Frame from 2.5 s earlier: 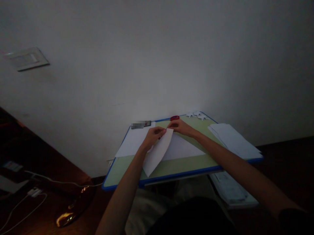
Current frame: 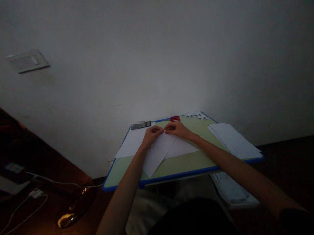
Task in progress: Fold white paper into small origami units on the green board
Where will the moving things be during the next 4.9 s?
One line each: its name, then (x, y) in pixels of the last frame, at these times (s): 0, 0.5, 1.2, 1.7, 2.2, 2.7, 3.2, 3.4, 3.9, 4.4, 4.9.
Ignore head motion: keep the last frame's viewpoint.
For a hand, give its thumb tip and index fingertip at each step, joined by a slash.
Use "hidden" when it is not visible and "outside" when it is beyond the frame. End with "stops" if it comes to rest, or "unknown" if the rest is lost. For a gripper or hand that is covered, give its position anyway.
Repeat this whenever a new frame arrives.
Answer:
folded white paper sheet: (166, 146) (166, 147) (169, 147) (173, 137) (178, 132) (171, 135) (170, 136) (168, 142) (167, 144) (168, 142) (170, 137)
left hand: (165, 130)/(162, 131) (165, 131)/(163, 133) (163, 134)/(161, 136) (164, 137)/(161, 138) (164, 138)/(163, 139) (163, 130)/(162, 133) (166, 131)/(165, 133) (166, 131)/(166, 133) (163, 132)/(161, 138) stops
right hand: (165, 133)/(164, 130) (165, 130)/(166, 130) (166, 127)/(167, 129) (174, 118)/(174, 119) (183, 111)/(183, 113) (174, 117)/(173, 119) (171, 118)/(171, 119) (167, 123)/(167, 125) (166, 126)/(165, 127) (168, 123)/(167, 124) (171, 118)/(171, 119)

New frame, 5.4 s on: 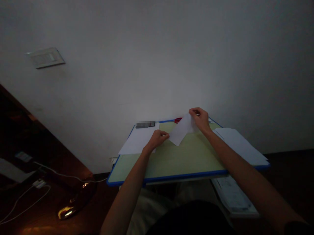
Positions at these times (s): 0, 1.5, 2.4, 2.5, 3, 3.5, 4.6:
folded white paper sheet: (182, 130) (190, 144) (189, 145) (189, 145) (188, 145) (185, 143) (186, 146)
left hand: (167, 135)/(168, 139) (166, 152)/(169, 148) stops
right hand: (190, 111)/(190, 111) (173, 149)/(170, 150) (176, 152)/(175, 155) (179, 153)/(176, 156) (177, 152)/(175, 154) (182, 154)/(181, 157) (191, 158)/(187, 160)

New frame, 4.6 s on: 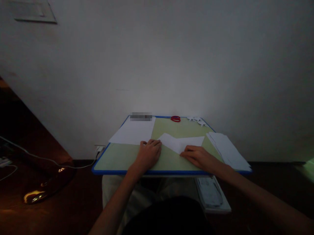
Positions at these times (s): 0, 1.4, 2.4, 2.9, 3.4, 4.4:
folded white paper sheet: (181, 144) (182, 145) (178, 143) (172, 140) (170, 134) (171, 136)
left hand: (160, 148)/(162, 145) (160, 148)/(163, 145) (159, 148)/(159, 147) (168, 161)/(167, 162) (181, 143)/(183, 143) (175, 148)/(176, 152)
right hand: (185, 157)/(180, 158) (194, 161)/(190, 164) (201, 160)/(194, 159) (191, 142)/(189, 143) (182, 139)/(182, 134) (182, 139)/(181, 134)

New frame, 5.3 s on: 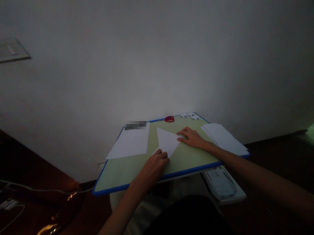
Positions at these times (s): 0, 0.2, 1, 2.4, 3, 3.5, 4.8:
left hand: (162, 164)/(168, 167) (163, 166)/(167, 169) (154, 174)/(163, 176) (165, 174)/(165, 163) (165, 175)/(165, 166) stops
right hand: (179, 139)/(177, 134) (179, 139)/(177, 134) (179, 139)/(177, 134) (165, 163)/(167, 161) (166, 163)/(170, 162) (169, 161)/(172, 160) (173, 155)/(176, 154)

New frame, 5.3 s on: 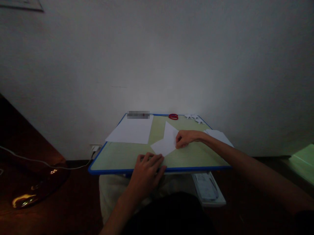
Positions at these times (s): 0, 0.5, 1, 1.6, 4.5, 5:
right hand: (178, 148)/(180, 148) (180, 146)/(183, 147) (183, 144)/(186, 144) (186, 142)/(188, 143) (174, 136)/(172, 133) (174, 136)/(173, 133)

